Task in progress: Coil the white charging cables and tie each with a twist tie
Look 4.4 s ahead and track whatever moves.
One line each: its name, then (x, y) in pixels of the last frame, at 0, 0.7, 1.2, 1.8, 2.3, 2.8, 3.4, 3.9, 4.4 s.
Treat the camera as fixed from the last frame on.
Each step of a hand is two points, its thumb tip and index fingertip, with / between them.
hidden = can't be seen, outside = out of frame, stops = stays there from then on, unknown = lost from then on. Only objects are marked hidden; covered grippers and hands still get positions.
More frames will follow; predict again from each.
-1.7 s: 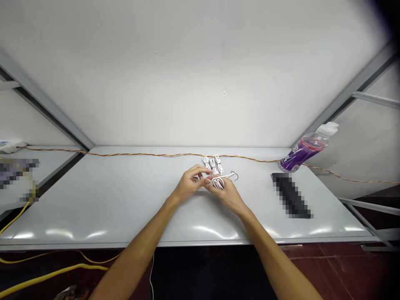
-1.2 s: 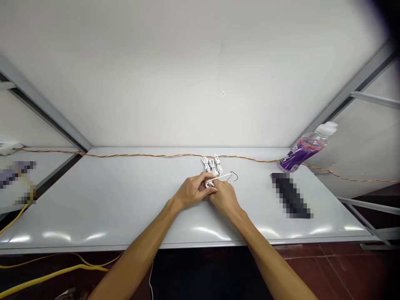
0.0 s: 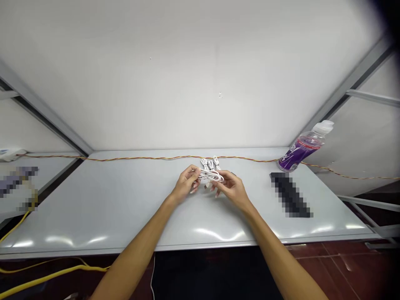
white charging cable: (211, 177) (212, 180) (211, 178) (212, 184) (210, 184) (209, 186) (214, 179) (209, 172) (206, 169)
black twist tie: (234, 175) (234, 175) (234, 175) (234, 175) (234, 175) (234, 175) (234, 175) (234, 175) (219, 175)
left hand: (201, 170)/(199, 175) (206, 178)/(213, 172) (209, 179)/(216, 177) (212, 186)/(220, 180) (213, 186)/(217, 191) (213, 186)/(217, 192) (213, 185)/(219, 176) (204, 175)/(210, 172) (205, 173)/(208, 172)
right hand: (214, 182)/(213, 173) (217, 179)/(214, 177) (215, 180)/(214, 180) (214, 182)/(209, 177) (216, 182)/(213, 167) (216, 182)/(209, 175) (219, 176)/(216, 178) (237, 171)/(236, 169) (223, 173)/(223, 175)

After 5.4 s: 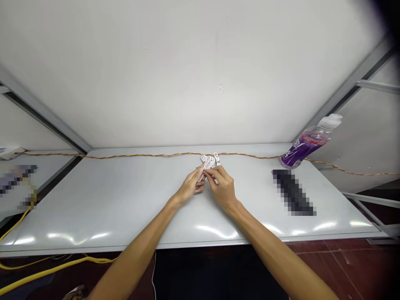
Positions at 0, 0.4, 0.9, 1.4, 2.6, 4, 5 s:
white charging cable: (206, 168) (207, 168) (203, 168) (205, 171) (204, 187) (202, 188) (203, 177)
left hand: (204, 169)/(210, 168) (204, 169)/(208, 175) (199, 167)/(206, 169) (199, 168)/(206, 173) (202, 182)/(203, 183) (203, 176)/(210, 180) (206, 178)/(209, 176)
right hand: (209, 173)/(203, 172) (208, 175)/(202, 173) (205, 175)/(209, 171) (206, 178)/(211, 165) (211, 188)/(198, 186) (206, 190)/(198, 189) (210, 178)/(206, 178)

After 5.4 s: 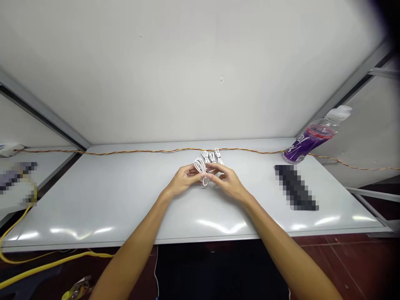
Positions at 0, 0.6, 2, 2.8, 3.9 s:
right hand: (208, 175)/(206, 166) (210, 175)/(209, 175) (207, 175)/(207, 173) (209, 173)/(206, 167) (208, 174)/(209, 174)

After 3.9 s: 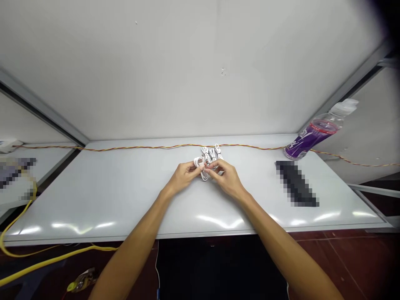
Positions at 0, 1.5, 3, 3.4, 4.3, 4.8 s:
white charging cable: (201, 167) (201, 164) (200, 173) (200, 174) (201, 179) (206, 171)
left hand: (204, 167)/(207, 166) (206, 166)/(211, 164) (204, 170)/(207, 171) (204, 170)/(212, 165) (204, 175)/(214, 171) (205, 176)/(213, 170)
right hand: (207, 170)/(209, 171) (207, 171)/(206, 176) (207, 172)/(209, 171) (205, 173)/(202, 171) (205, 179)/(201, 179) (209, 174)/(207, 175)

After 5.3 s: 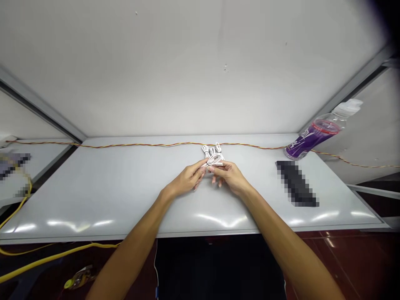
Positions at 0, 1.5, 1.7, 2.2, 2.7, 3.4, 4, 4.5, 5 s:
white charging cable: (212, 163) (207, 168) (208, 169) (205, 163) (201, 171) (204, 170) (205, 168) (199, 161) (178, 159)
black twist tie: hidden hidden hidden hidden hidden (206, 166) (206, 169) (202, 161) (180, 158)
left hand: (206, 169)/(210, 159) (206, 170)/(207, 156) (206, 171)/(209, 167) (197, 157)/(202, 163) (204, 163)/(207, 173) (202, 167)/(207, 170) (207, 171)/(206, 160) (200, 162)/(196, 153) (180, 155)/(177, 151)

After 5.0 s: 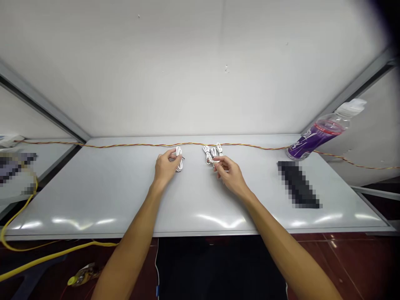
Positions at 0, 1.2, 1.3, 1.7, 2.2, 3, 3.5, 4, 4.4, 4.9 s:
white charging cable: (179, 159) (167, 159) stops
black twist tie: (181, 158) (170, 157) stops
white charging cable: (207, 154) (208, 153) (205, 154) (207, 159) (208, 164) (207, 164) (206, 167) (206, 166) (206, 167) (208, 163)
left hand: (181, 156)/(178, 151) (210, 157)/(202, 160) (206, 158)/(201, 162) (211, 168)/(202, 168) (209, 171)/(204, 169) (212, 172)/(214, 163) (211, 175)/(213, 167) (212, 174)/(212, 167) (208, 170)/(214, 169) (208, 167)/(212, 172)
right hand: (215, 163)/(213, 162) (217, 163)/(212, 163) (216, 164)/(212, 164) (213, 163)/(211, 163) (211, 167)/(210, 168) (212, 170)/(211, 164) (212, 172)/(208, 169) (213, 170)/(208, 168) (211, 171)/(207, 169) (211, 168)/(209, 165)

